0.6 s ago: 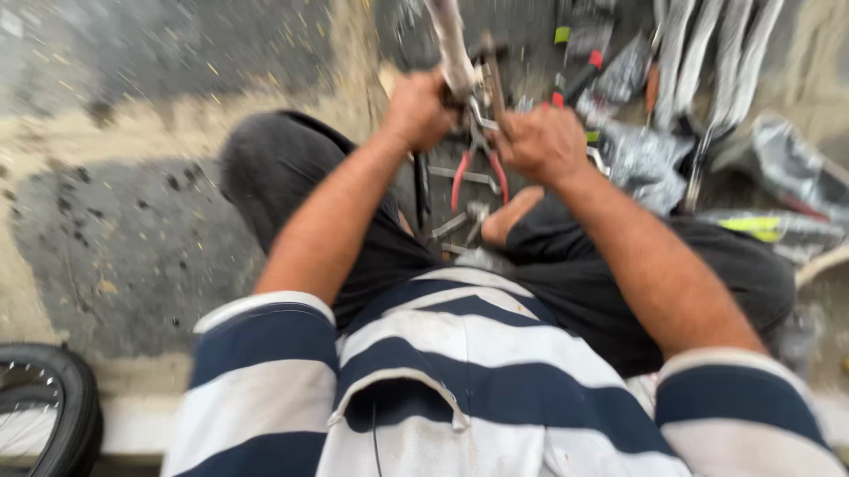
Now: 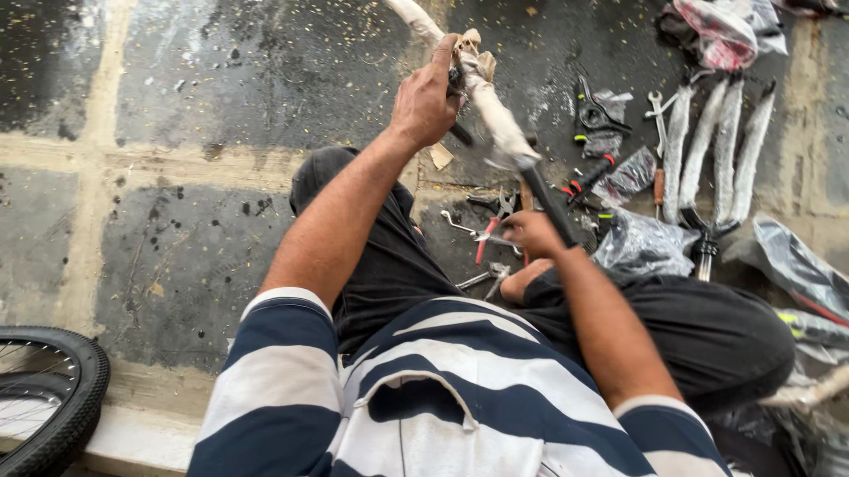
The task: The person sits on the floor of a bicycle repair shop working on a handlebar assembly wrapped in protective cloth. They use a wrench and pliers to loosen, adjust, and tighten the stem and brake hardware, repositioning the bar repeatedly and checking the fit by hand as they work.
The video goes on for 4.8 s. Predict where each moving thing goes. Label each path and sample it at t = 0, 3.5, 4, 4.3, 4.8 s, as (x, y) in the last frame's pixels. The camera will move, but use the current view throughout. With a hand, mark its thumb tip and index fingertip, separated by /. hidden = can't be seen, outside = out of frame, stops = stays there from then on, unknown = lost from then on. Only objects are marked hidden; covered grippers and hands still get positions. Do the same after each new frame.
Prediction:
fully cloth-wrapped handlebar with stem: hidden (844, 404) (844, 404) (844, 404) (822, 399)
wooden-handled hammer: (525, 188) (531, 171) stops
right hand: (500, 229)/(491, 205) (640, 328)/(659, 329) (649, 334)/(661, 339) (688, 371)/(710, 381) (679, 369)/(701, 391)

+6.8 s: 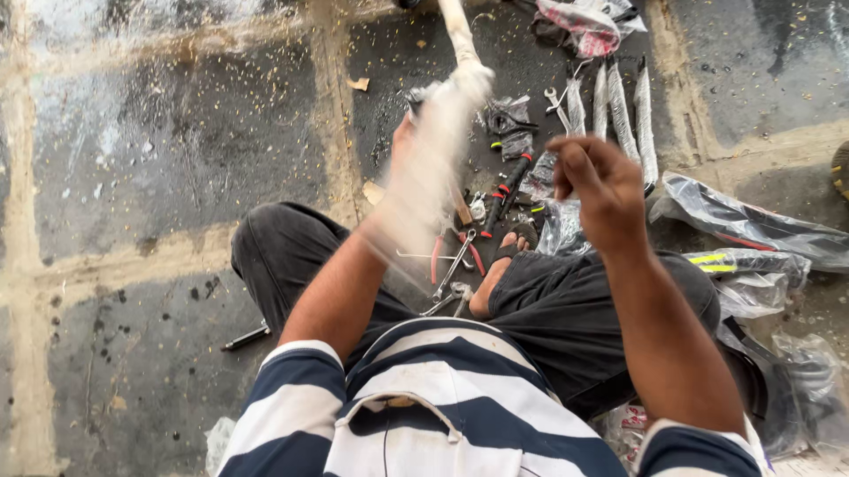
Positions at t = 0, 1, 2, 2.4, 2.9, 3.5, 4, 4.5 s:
fully cloth-wrapped handlebar with stem: (467, 86) (483, 162) (450, 189) (448, 193) (443, 203) stops
left hand: (434, 109)/(442, 109) (477, 190)/(486, 170) (452, 193)/(446, 180) (445, 201)/(412, 179) (438, 194)/(446, 203) stops
right hand: (563, 156)/(545, 155) (476, 203)/(488, 180) (459, 222)/(467, 196) (472, 198)/(474, 203) (469, 216)/(465, 212) (470, 234)/(469, 217) (465, 235)/(467, 226) (466, 230)/(465, 225)

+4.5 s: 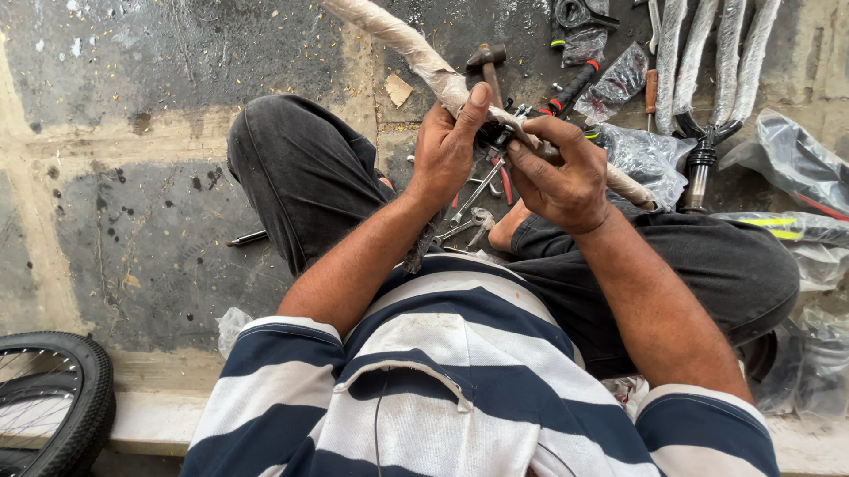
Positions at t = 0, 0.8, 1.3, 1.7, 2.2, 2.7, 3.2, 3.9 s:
fully cloth-wrapped handlebar with stem: (496, 117) (495, 114) (493, 117) (488, 108) (433, 45) (422, 38) stops
red-handled pliers: (494, 178) (494, 178) (494, 178) (494, 178) (494, 178) (480, 141) (480, 102) (444, 70)
left hand: (476, 93)/(490, 106) (471, 89)/(487, 104) (468, 110)/(494, 101) (483, 125)/(484, 87) (442, 45)/(423, 44) (433, 47)/(414, 38) (439, 57)/(424, 31) (437, 58)/(421, 37)
right hand: (509, 150)/(510, 145) (525, 149)/(529, 143) (528, 151)/(532, 143) (524, 134)/(532, 121) (512, 164)/(525, 149) (457, 168)/(483, 147) (472, 121)/(477, 113) (448, 81)/(441, 95)

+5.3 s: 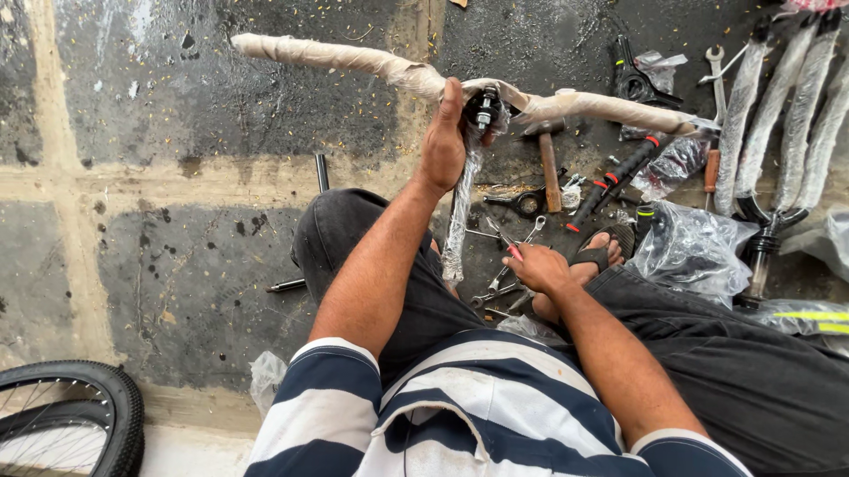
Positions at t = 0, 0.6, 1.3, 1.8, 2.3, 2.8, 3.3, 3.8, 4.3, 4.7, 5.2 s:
fully cloth-wrapped handlebar with stem: (484, 95) (492, 99) (489, 124) (489, 138) (490, 121) (507, 110) (502, 112) (507, 115) (503, 90) (481, 126) (471, 178)
red-handled pliers: (509, 248) (508, 247) (502, 260) (486, 267) stops
silver offset ring wrench: (525, 238) (525, 238) (525, 238) (526, 255) (516, 235) (505, 238) stops
left hand: (446, 86)/(490, 95) (457, 91)/(507, 101) (486, 112)/(480, 118) (487, 121)/(469, 141) (510, 146)/(485, 132) (498, 133)/(498, 86) (473, 114)/(458, 81) (473, 118)/(448, 87) unknown
right hand: (499, 258)/(517, 255) (499, 261)/(518, 259) (490, 284)/(504, 263) (518, 249)/(537, 251) (515, 228)/(528, 220) (631, 191)/(605, 175) (569, 203)/(592, 196) (583, 199)/(619, 202) (616, 184)/(636, 198) (615, 188)/(631, 200) (584, 220)/(595, 219)

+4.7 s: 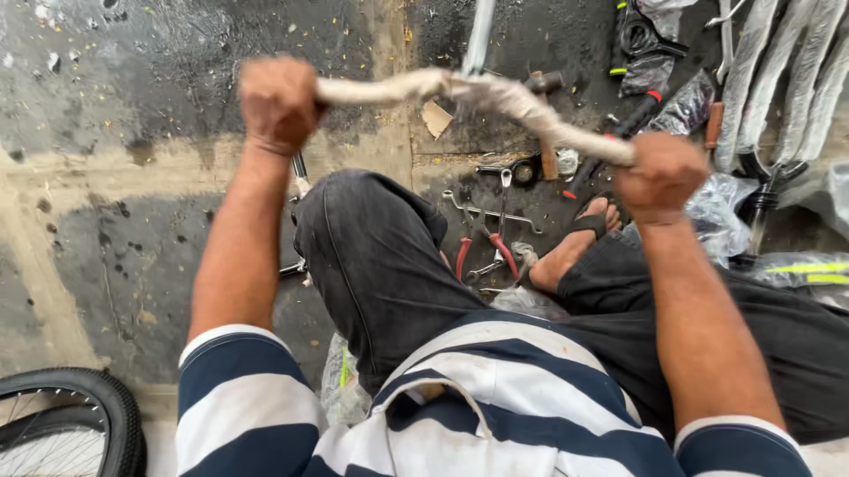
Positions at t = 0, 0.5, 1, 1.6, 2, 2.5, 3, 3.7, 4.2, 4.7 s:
fully cloth-wrapped handlebar with stem: (475, 90) (464, 146) (488, 74) (499, 33) (501, 40) (490, 9) (572, 85) (540, 181) (531, 187) (532, 189)
left hand: (334, 93)/(305, 92) (361, 142)/(349, 144) (369, 82)/(335, 57) (376, 36)/outside (379, 44)/(336, 4) (468, 93)/(452, 3) (557, 105)/(576, 91) (538, 168)/(541, 184) (517, 160)/(529, 180) (518, 159)/(535, 173)
right hand: (619, 152)/(637, 165) (584, 186)/(595, 183) (600, 150)/(638, 154) (625, 98)/(658, 98) (618, 116)/(655, 115) (548, 206)/(566, 202) (641, 191)/(676, 159) (572, 189)/(570, 194) (576, 216)/(563, 213) (582, 224)/(569, 220)

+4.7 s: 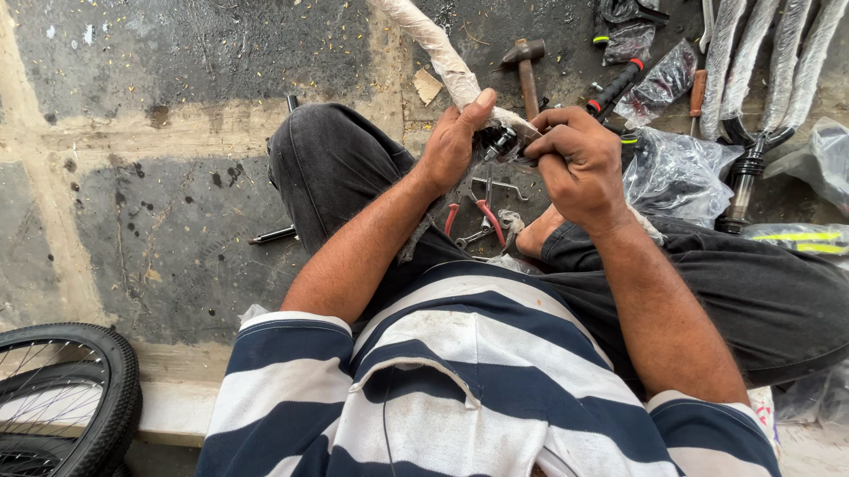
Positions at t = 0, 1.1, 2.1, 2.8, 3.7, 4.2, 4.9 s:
fully cloth-wrapped handlebar with stem: (499, 122) (502, 118) (475, 15) (448, 37) (461, 26) (468, 19) (456, 19)
silver offset ring wrench: (488, 193) (488, 193) (488, 193) (488, 193) (491, 166) (543, 66) (532, 48)
thin metal wrench with bent ends: (495, 183) (495, 183) (495, 183) (475, 177) (458, 147) stops
left hand: (484, 92)/(507, 116) (484, 89)/(503, 118) (472, 0)/(462, 20) (459, 59)/(443, 45) unknown
right hand: (543, 151)/(530, 145) (506, 162)/(507, 152) (538, 110)/(551, 80) (506, 195)/(513, 178) (474, 161)/(483, 155) (497, 71)/(510, 70) (482, 54)/(494, 55)

